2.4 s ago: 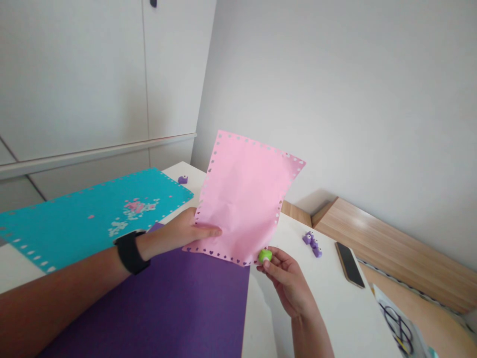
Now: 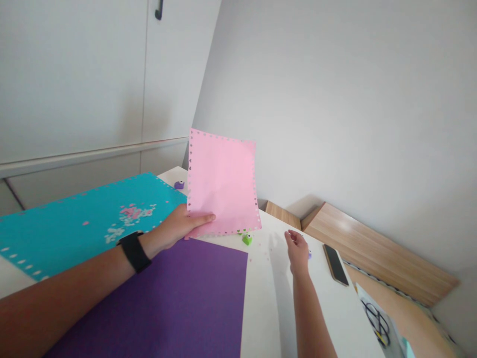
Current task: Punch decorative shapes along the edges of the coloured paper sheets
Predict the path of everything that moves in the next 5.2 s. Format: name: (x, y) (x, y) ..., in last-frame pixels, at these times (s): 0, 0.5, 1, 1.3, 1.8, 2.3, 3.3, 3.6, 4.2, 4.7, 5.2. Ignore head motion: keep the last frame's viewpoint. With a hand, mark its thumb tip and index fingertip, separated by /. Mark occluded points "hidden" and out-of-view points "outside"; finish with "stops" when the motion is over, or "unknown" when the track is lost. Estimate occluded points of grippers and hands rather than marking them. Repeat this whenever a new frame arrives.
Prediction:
pink paper sheet: (223, 185) (224, 186) (226, 187) (230, 192) (234, 197) (236, 196) (240, 200) stops
purple craft punch: (309, 255) (307, 252) (295, 245) (269, 252) (265, 255) (265, 255) (269, 275) (269, 277) (274, 270) (268, 262) (265, 259)
right hand: (288, 233)/(288, 232) (305, 256)/(308, 250) (293, 249)/(296, 243) (266, 259)/(272, 251) (262, 263)/(269, 256) (262, 263)/(268, 255) (264, 260)/(262, 264) (264, 262)/(263, 265) (272, 258)/(270, 261) (269, 266)/(267, 257) (267, 262)/(263, 252)

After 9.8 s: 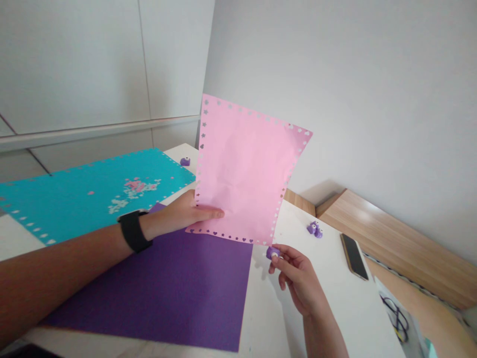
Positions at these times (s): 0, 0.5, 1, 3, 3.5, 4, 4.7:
left hand: (223, 214)/(223, 203) (223, 216)/(219, 212) (223, 217)/(219, 211) (223, 215)/(227, 198) (223, 216)/(229, 195) stops
right hand: (273, 258)/(271, 248) (276, 258)/(272, 247) (276, 259)/(272, 247) (278, 251)/(273, 248) stops

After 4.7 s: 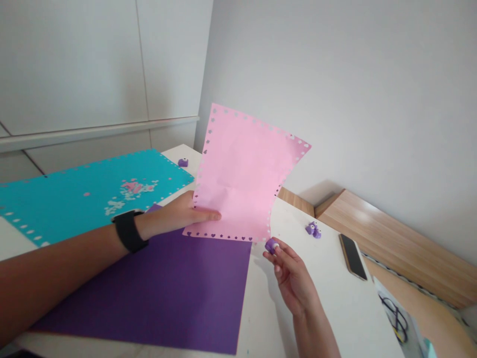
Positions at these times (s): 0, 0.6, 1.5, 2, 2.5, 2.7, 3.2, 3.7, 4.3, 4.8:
left hand: (220, 216)/(225, 193) (220, 216)/(226, 193) (219, 217)/(226, 193) (219, 219)/(226, 199) (219, 220)/(226, 203) (219, 221)/(226, 204) (218, 220)/(227, 197) (219, 222)/(229, 202) (221, 221)/(229, 199) (220, 217)/(219, 212)

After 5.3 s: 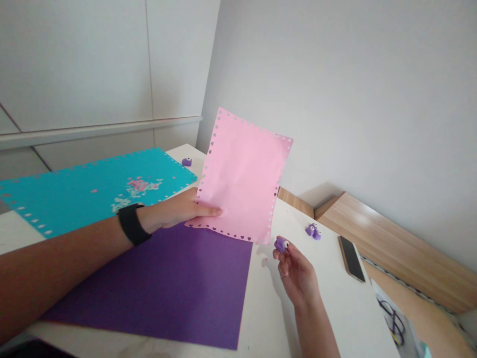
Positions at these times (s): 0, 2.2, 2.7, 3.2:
pink paper sheet: (242, 178) (245, 268) (186, 255) (126, 243)
purple craft punch: (281, 245) (294, 252) stops
turquoise paper sheet: (102, 191) hidden hidden (80, 176)
right hand: (288, 246)/(281, 239) (258, 292)/(261, 258) unknown

